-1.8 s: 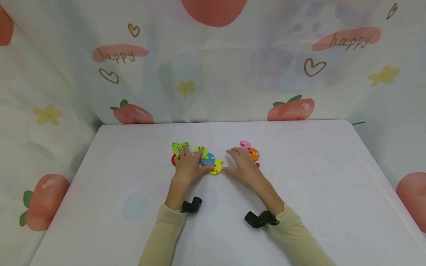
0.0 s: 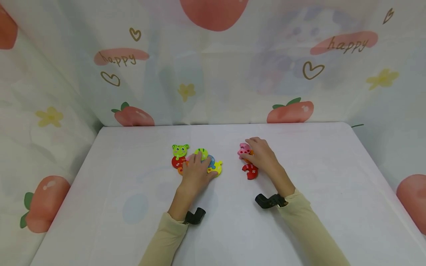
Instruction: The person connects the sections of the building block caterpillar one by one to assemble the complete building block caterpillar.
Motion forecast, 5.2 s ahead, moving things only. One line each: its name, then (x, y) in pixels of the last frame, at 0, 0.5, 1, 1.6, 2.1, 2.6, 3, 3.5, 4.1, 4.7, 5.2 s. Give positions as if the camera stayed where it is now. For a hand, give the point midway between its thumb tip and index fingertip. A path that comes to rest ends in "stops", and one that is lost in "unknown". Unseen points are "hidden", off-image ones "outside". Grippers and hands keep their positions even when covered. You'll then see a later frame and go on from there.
red caterpillar block segment: (250, 171) (250, 171) (250, 171) (250, 171) (250, 171) (250, 180) (250, 179) (236, 165) (222, 159) stops
right hand: (251, 148) (247, 151) (254, 148) (263, 162) (256, 174) (256, 184) (256, 184) (242, 168) (227, 161) (249, 148) (249, 149)

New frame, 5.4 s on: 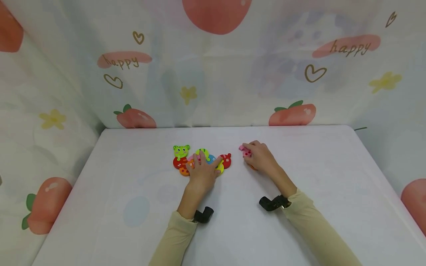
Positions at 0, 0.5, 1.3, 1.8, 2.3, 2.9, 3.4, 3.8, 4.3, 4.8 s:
colorful block caterpillar body with green head: (198, 160) (198, 160) (198, 160) (198, 160) (204, 157) (207, 155) (209, 155) stops
red caterpillar block segment: (225, 161) (225, 161) (225, 161) (225, 161) (230, 157) (232, 156) (234, 155) (236, 155) stops
pink caterpillar block segment: (246, 151) (237, 151) (231, 154) (231, 155) (237, 151) (239, 150) (241, 149) (242, 148) stops
orange caterpillar tail block: (252, 164) hidden hidden hidden (257, 162) (256, 159) (251, 155) stops
left hand: (228, 164) (228, 164) (228, 165) (228, 164) (234, 161) (236, 160) unknown
right hand: (252, 151) (243, 151) (237, 155) (237, 156) (263, 162) (260, 159) (257, 155) stops

